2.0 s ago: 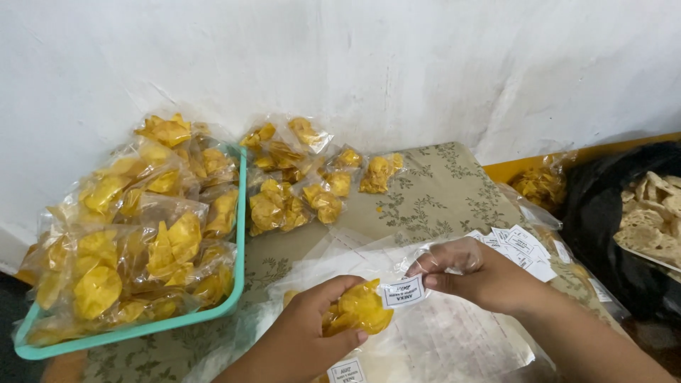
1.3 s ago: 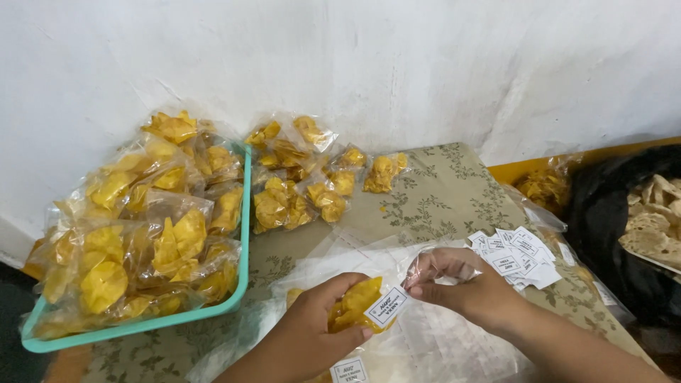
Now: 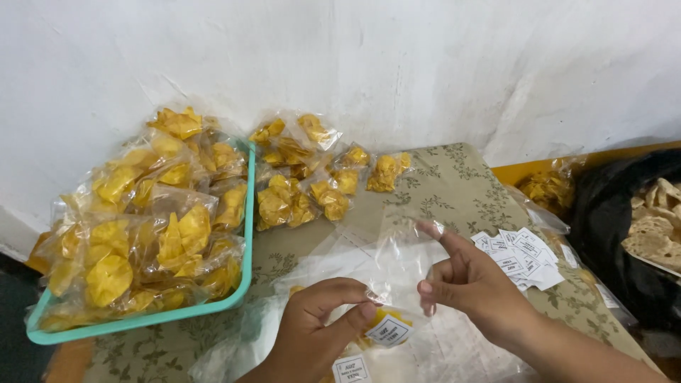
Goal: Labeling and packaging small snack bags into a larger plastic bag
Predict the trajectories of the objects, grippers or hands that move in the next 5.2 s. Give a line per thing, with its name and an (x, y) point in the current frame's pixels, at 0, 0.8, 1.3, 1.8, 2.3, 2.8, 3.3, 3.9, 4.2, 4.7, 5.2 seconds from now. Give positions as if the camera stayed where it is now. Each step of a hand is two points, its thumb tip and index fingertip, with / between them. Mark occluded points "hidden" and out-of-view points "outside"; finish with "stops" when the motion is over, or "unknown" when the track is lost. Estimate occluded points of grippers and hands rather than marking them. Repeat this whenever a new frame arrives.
small clear bag of yellow chips: (385, 321) (387, 344) (510, 215) (470, 258) (479, 231) (444, 246) (408, 307) (366, 267) (372, 270) (369, 278) (369, 278)
white printed paper label: (388, 331) (394, 354) (527, 217) (477, 243) (496, 213) (463, 229) (424, 292) (392, 262) (384, 272) stops
large clear plastic bag: (424, 334) (424, 334) (424, 334) (424, 334) (403, 320) (406, 319) (402, 318) (399, 314) (402, 315) (403, 315) (411, 320)
left hand: (372, 305)/(375, 303) (392, 331)/(396, 320) (357, 289)/(364, 282) (340, 282)/(334, 261) (334, 281)/(329, 270) (330, 280)/(327, 276) (331, 280)/(327, 273) (358, 288)/(348, 262) (367, 299)/(358, 256) (371, 308)/(372, 262) (345, 216)/(339, 210)
right hand: (421, 284)/(419, 225) (399, 350)/(374, 332) (526, 196)/(549, 221) (475, 226)/(457, 214) (501, 202)/(482, 187) (471, 225)/(448, 223) (428, 270)/(420, 275) (408, 239)/(395, 253) (408, 266)/(399, 270) (443, 229)/(461, 246) (457, 207)/(454, 217)

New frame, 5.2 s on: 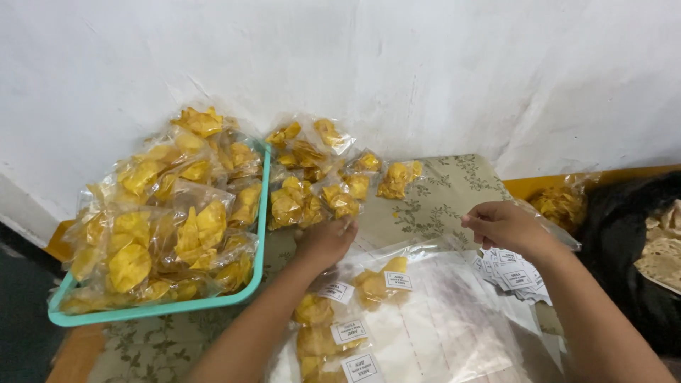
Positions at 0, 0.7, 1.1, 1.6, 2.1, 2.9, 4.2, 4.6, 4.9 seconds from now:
small clear bag of yellow chips: (342, 200) (381, 234) (414, 317) (417, 346) (414, 341) (399, 341) (389, 323) stops
left hand: (357, 223)/(351, 217) (384, 274)/(383, 249) (386, 353)/(364, 353) (380, 356)/(378, 327) (395, 351)/(401, 345) (380, 349)/(384, 331) (386, 340)/(383, 325) (384, 341)/(377, 326) (387, 348)/(381, 324)
right hand: (469, 220)/(465, 230) (450, 245)/(426, 255) (436, 327)/(405, 307) (479, 297)/(405, 297) (436, 336)/(435, 329) (516, 274)/(509, 262) (544, 203)/(491, 232) (488, 248)/(481, 245) (509, 237)/(457, 266)

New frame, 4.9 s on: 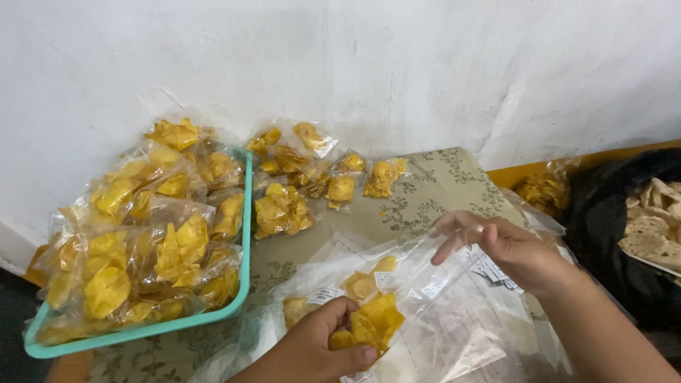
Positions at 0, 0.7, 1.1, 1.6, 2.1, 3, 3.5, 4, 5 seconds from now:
small clear bag of yellow chips: (375, 322) (367, 316) (365, 316) (362, 308) (363, 310) (361, 313) (354, 312) stops
white printed paper label: hidden hidden hidden (519, 239) (472, 212) (462, 270) (406, 291) (395, 300) (386, 310)
left hand: (376, 349)/(370, 324) (370, 346)/(370, 315) (369, 344)/(368, 314) (364, 329)/(361, 311) (366, 335)/(360, 312) (367, 340)/(355, 306) (363, 333)/(351, 302) (363, 331)/(356, 304) (365, 327)/(357, 309)
right hand: (488, 228)/(442, 260) (498, 245)/(503, 230) (514, 256)/(529, 248) (524, 241)/(529, 237) (479, 214)/(469, 205) (445, 294)/(429, 285) (430, 296)/(418, 277) (421, 296)/(406, 279) (396, 298)/(398, 296)

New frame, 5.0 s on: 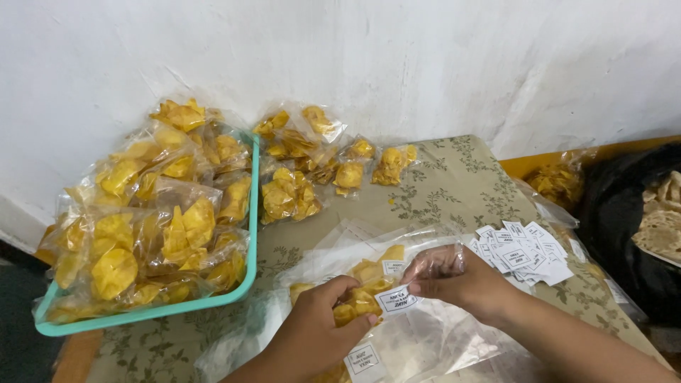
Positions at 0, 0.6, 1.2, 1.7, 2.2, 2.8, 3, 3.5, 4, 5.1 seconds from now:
small clear bag of yellow chips: (360, 302) (358, 303) (363, 306) (362, 305) (366, 298) (385, 310) (377, 324) (368, 318) (409, 326) (443, 313)
white printed paper label: (396, 300) (390, 302) (397, 300) (386, 305) (377, 293) (377, 316) (367, 330) (360, 324) (401, 322) (440, 303)
left hand: (374, 317)/(366, 298) (373, 314)/(366, 298) (382, 323)/(371, 301) (380, 324)/(368, 300) (370, 311)/(369, 290) (380, 324)/(377, 279) (366, 302)/(370, 302) (357, 299)/(361, 301) (391, 343)/(374, 275) (374, 325)/(360, 281)
right hand: (406, 288)/(408, 287) (407, 286)/(403, 292) (411, 284)/(409, 285) (405, 288)/(398, 290) (461, 235)/(460, 226) (419, 284)/(408, 280) (415, 296)/(399, 279) (440, 289)/(455, 225) (430, 300)/(417, 285) (455, 281)/(436, 280)

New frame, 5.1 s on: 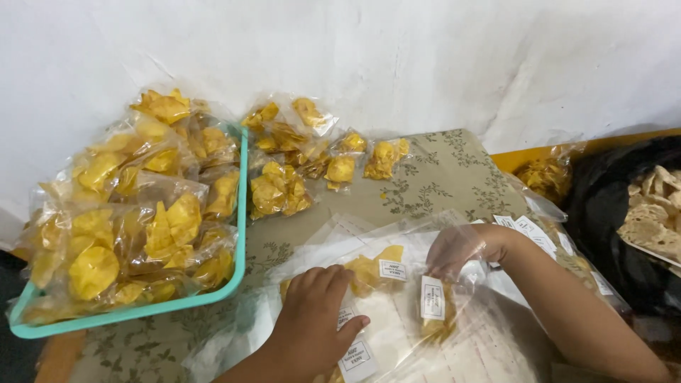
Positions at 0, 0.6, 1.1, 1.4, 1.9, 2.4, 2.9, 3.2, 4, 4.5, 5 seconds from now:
small clear bag of yellow chips: (435, 307) (383, 285) (381, 298) stops
small clear bag of yellow chips: (278, 188) (278, 188) (278, 188) (278, 188) (283, 187) (291, 196) (297, 203) (317, 205) (382, 304) (372, 302) (368, 299)
white printed paper label: (432, 298) (387, 273) (389, 287) stops
left hand: (366, 321)/(352, 277) (370, 327)/(357, 273) (372, 329)/(363, 278) (323, 222)/(310, 199) (310, 219)/(280, 193) (288, 207)/(258, 189) (295, 209)/(264, 192) (309, 213)/(299, 190) (380, 280)/(391, 284) (376, 283)/(378, 284) (370, 282)/(370, 288)
right hand: (448, 275)/(428, 275) (413, 275)/(400, 268) (429, 241)/(425, 242) (476, 186)/(471, 195) (456, 200)/(451, 202) (439, 216)/(433, 217) (428, 227)/(422, 228) (427, 227)/(420, 227) (473, 213)/(469, 212) (503, 208)/(474, 216) (524, 207)/(456, 240)

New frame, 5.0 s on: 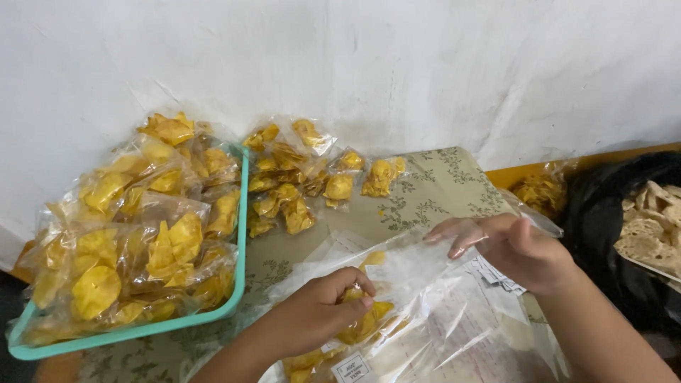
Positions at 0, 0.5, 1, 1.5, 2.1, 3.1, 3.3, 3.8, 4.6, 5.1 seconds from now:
small clear bag of yellow chips: (364, 316) (361, 318) (368, 323) (363, 303) (354, 291) (356, 298) (355, 296) (359, 301) stops
white printed paper label: hidden hidden hidden hidden (493, 223) (462, 231) (453, 239) (417, 275) (401, 289) (392, 297)
left hand: (368, 300)/(368, 306) (367, 304)/(368, 307) (371, 358)/(378, 320) (364, 333)/(372, 297) (361, 315)/(364, 280) (363, 327)/(362, 290) (362, 325)/(361, 289) (365, 330)/(363, 289) (367, 332)/(364, 294) (374, 335)/(369, 297)
right hand: (513, 226)/(450, 258) (499, 228)/(441, 260) (496, 250)/(433, 261) (506, 198)/(463, 222) (494, 239)/(502, 221) (467, 236)/(462, 231) (468, 234)/(453, 230) (438, 287)/(407, 265) (417, 294)/(402, 276) (402, 289)/(395, 284)

